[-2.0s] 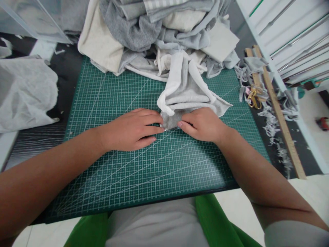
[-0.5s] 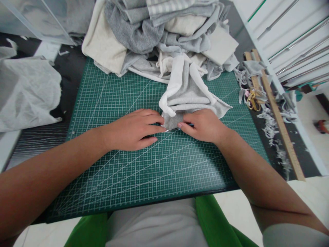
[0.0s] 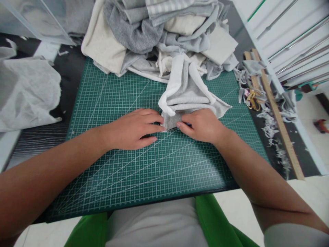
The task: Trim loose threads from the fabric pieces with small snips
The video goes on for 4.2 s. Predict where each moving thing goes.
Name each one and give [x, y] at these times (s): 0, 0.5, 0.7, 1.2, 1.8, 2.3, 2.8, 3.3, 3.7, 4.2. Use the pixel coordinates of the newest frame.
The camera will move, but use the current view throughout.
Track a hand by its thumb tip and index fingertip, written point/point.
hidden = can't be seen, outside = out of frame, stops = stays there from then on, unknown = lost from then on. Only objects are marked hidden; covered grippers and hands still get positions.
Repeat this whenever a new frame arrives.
right hand: [177, 123]/[185, 127] [178, 122]/[186, 127] [178, 123]/[185, 127] [178, 121]/[188, 128] [179, 120]/[191, 127] [179, 120]/[192, 126] [178, 121]/[187, 128] [178, 120]/[188, 128] [177, 122]/[186, 127] [175, 124]/[183, 128]

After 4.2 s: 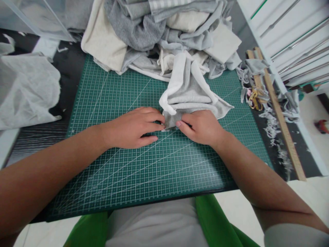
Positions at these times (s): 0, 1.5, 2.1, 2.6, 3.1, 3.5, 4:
grey fabric piece with white trim: [190, 93] [191, 93] [190, 94] [190, 95] [190, 94] [191, 95] [185, 107]
small blue thread snips: [175, 126] [175, 127] [173, 128] [172, 129] [176, 129] [176, 135] [179, 160]
left hand: [158, 137]/[165, 132] [157, 138]/[164, 132] [157, 138]/[163, 133] [157, 137]/[164, 133] [157, 137]/[165, 132] [157, 137]/[165, 132] [154, 131]/[166, 131]
right hand: [177, 123]/[184, 128] [177, 121]/[189, 130] [176, 124]/[184, 129] [174, 127]/[182, 132] [172, 126]/[183, 133] [175, 131]/[189, 136] [173, 159]/[186, 158]

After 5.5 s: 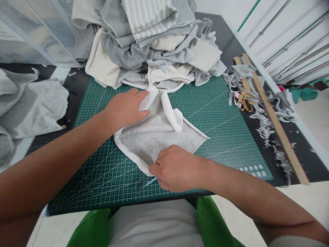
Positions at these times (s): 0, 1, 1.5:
grey fabric piece with white trim: [159, 129] [141, 117] [138, 116]
small blue thread snips: [153, 180] [172, 152] [188, 129]
left hand: [149, 110]/[147, 93] [115, 124]/[118, 114] [162, 152]/[162, 153]
right hand: [159, 176]/[158, 172] [180, 150]/[179, 150] [185, 133]/[185, 133]

